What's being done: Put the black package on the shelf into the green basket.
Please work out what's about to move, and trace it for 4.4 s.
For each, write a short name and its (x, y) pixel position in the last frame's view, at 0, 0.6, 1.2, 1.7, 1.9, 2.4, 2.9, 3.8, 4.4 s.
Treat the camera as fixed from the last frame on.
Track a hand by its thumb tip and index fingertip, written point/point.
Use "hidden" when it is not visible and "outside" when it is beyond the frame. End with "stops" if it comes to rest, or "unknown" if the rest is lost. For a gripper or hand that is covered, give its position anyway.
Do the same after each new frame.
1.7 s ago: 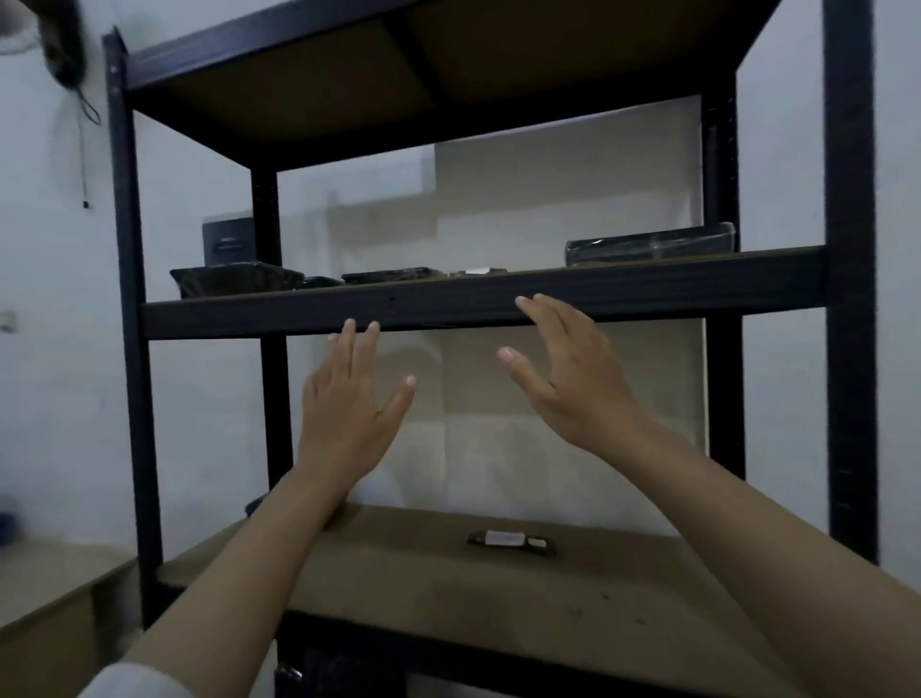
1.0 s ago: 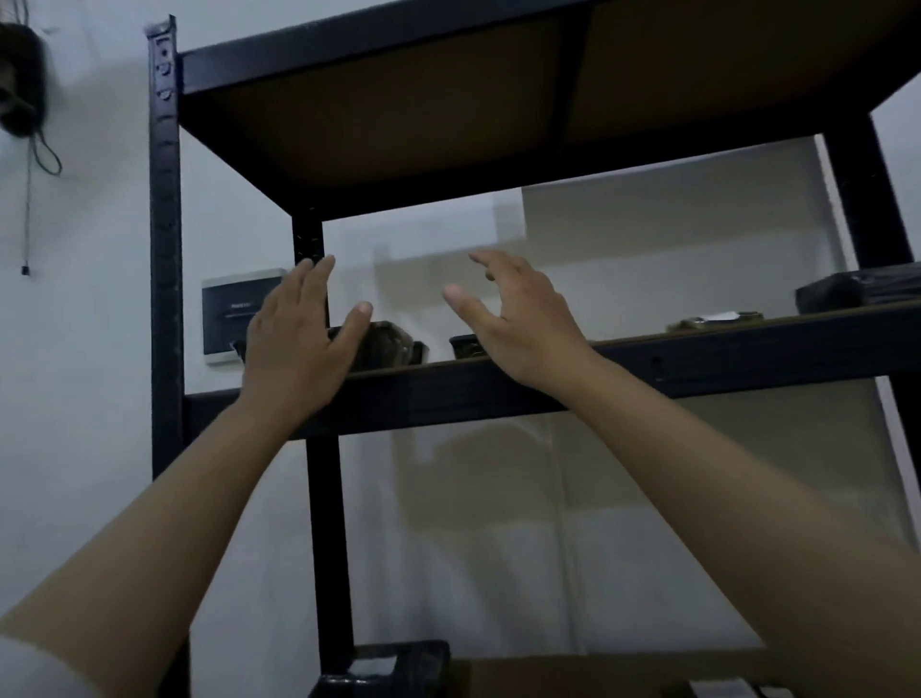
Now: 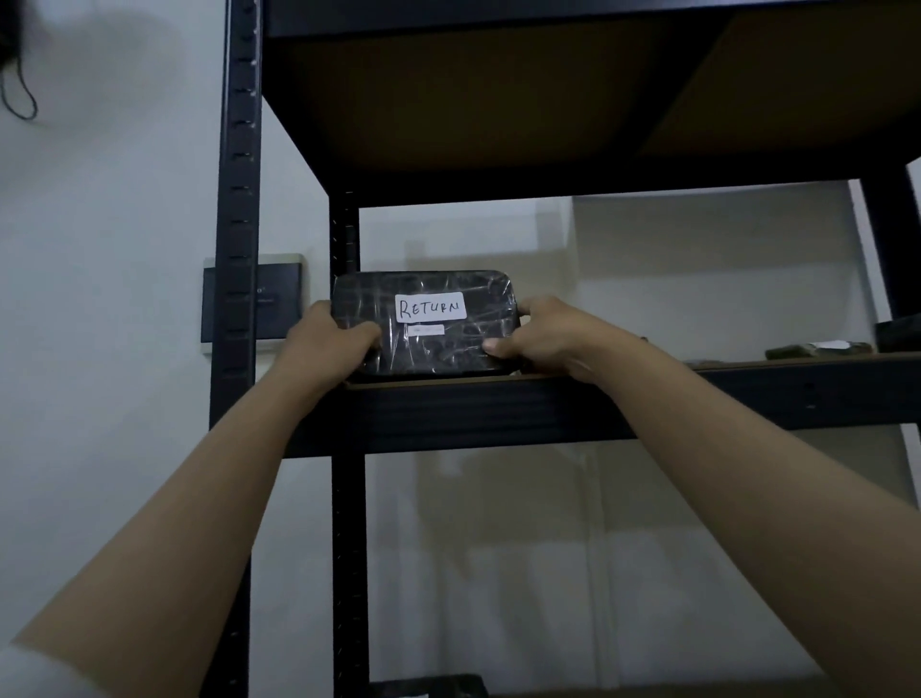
large flat black wrapped package with RETURN label: (426, 324) (547, 277) outside outside outside outside outside outside outside
left hand: (375, 333)/(363, 323) (485, 314)/(432, 232) outside outside outside outside outside outside outside
right hand: (478, 347)/(480, 336) (634, 289)/(625, 259) outside outside outside unknown

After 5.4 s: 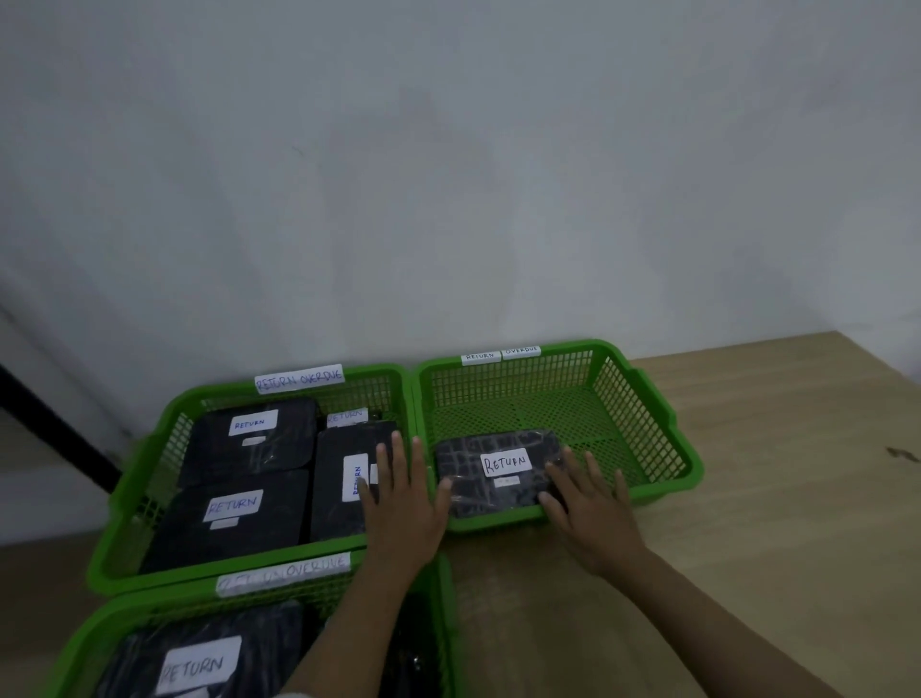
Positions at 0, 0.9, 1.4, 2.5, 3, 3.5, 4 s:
left hand: (445, 475)/(409, 433) outside unknown
right hand: (532, 486)/(546, 455) (244, 670)/(306, 565) outside unknown

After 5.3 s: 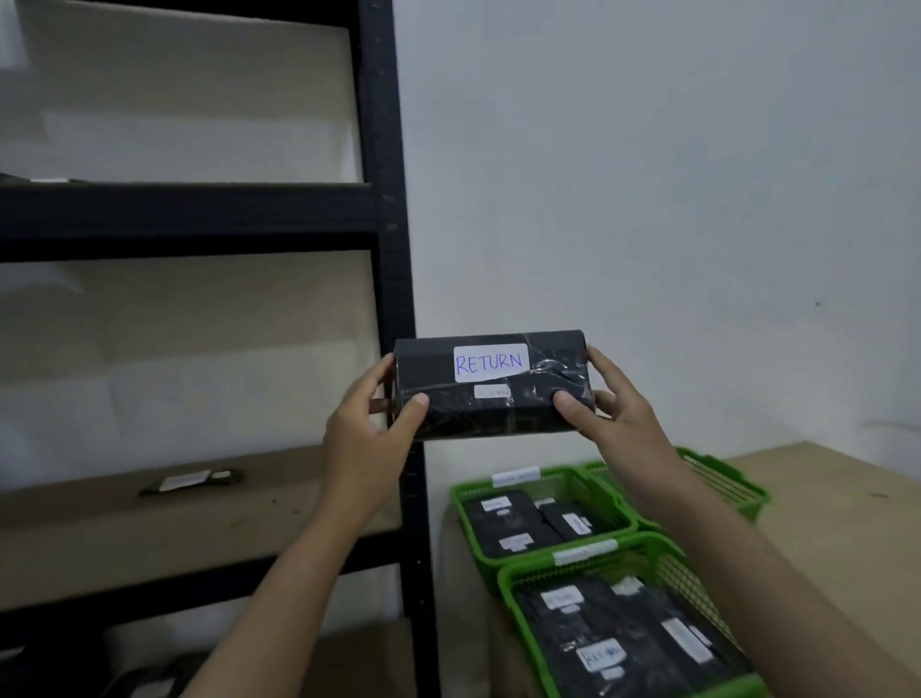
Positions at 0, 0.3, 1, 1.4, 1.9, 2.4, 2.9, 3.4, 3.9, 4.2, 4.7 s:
long black box package with RETURN label: (492, 383) (608, 426) (715, 487) (723, 490) (696, 466) (648, 465) (629, 485) stops
left hand: (427, 393)/(399, 349) (529, 423)/(510, 385) (650, 478)/(633, 471) (657, 491)/(632, 485) (658, 486)/(624, 474) (618, 482)/(591, 470) (616, 481)/(587, 470) (617, 481)/(588, 470) (618, 481)/(588, 470) (626, 474)/(596, 463) (648, 474)/(615, 457)
right hand: (552, 393)/(574, 336) (666, 440)/(683, 388) (758, 497)/(763, 463) (758, 492)/(758, 467) (721, 465)/(720, 449) (669, 464)/(670, 452) (651, 482)/(648, 470) (648, 487)/(644, 476) (644, 488)/(642, 478) (656, 482)/(650, 472) (676, 485)/(666, 473)

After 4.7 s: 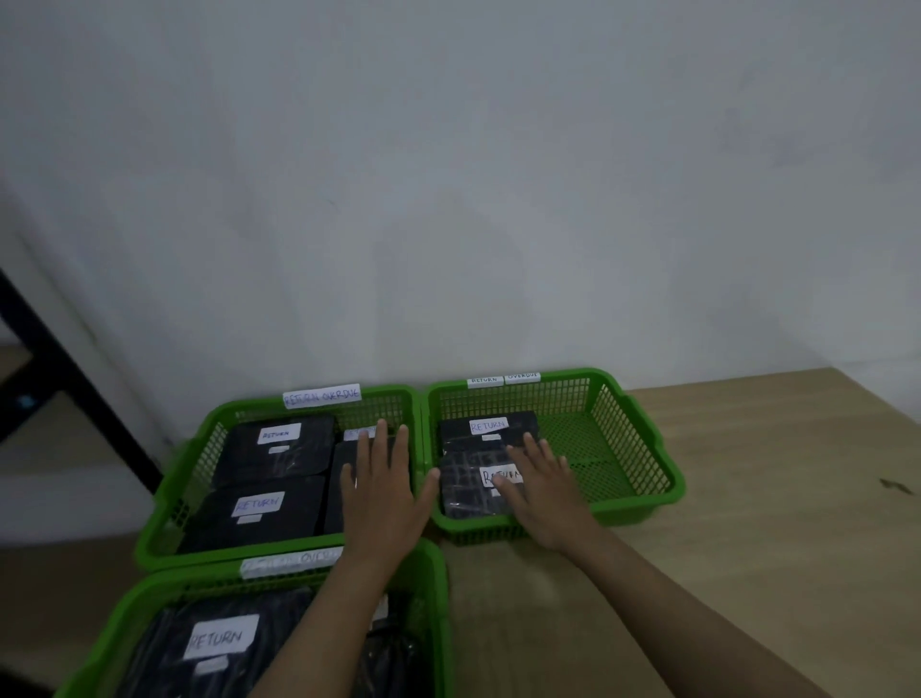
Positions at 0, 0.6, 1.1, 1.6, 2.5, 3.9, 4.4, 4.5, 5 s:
left hand: (433, 462)/(397, 418) (169, 554)/(166, 460) outside outside outside outside outside outside outside
right hand: (496, 473)/(507, 440) (294, 553)/(339, 480) outside outside outside outside outside outside outside

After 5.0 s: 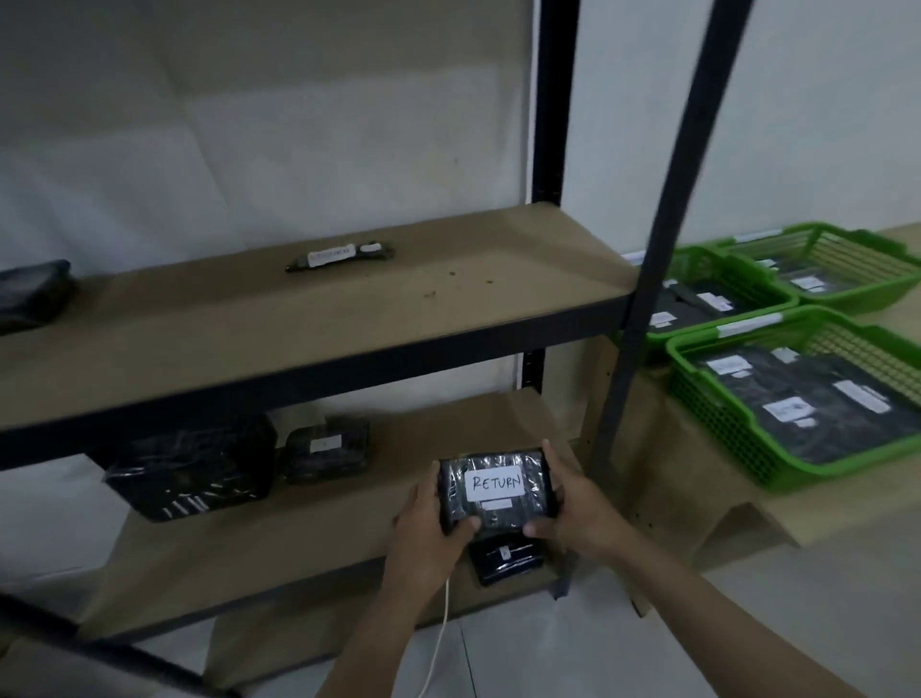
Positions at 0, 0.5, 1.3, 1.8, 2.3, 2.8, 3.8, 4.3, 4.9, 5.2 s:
small black wrapped package with RETURN label: (495, 488) (764, 451) outside outside (897, 248) (857, 281) stops
left hand: (480, 521)/(433, 455) (739, 490)/(691, 402) outside/(858, 247) (859, 264)/(816, 246) (817, 274)/(773, 261) (822, 268)/(766, 262) (817, 271)/(770, 260) (854, 265)/(805, 245) (837, 282)/(789, 263) (830, 242)/(770, 228)
right hand: (522, 532)/(546, 436) (804, 458)/(815, 389) outside outside outside/(914, 216) (877, 274)/(859, 258) (888, 260)/(858, 272) (897, 259)/(875, 251) outside/(837, 238) (863, 216)/(831, 181)

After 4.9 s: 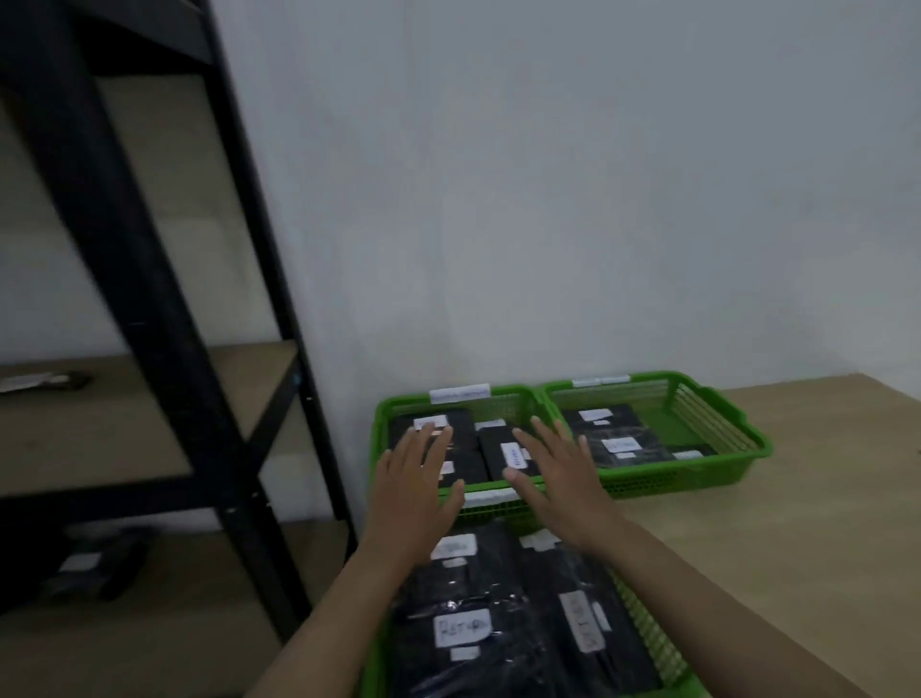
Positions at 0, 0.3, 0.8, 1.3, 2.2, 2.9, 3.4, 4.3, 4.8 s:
left hand: (461, 482)/(446, 446) (324, 456)/(312, 422) outside outside outside outside outside outside outside
right hand: (510, 466)/(512, 422) (400, 424)/(406, 373) outside/(38, 237) outside outside outside outside outside outside

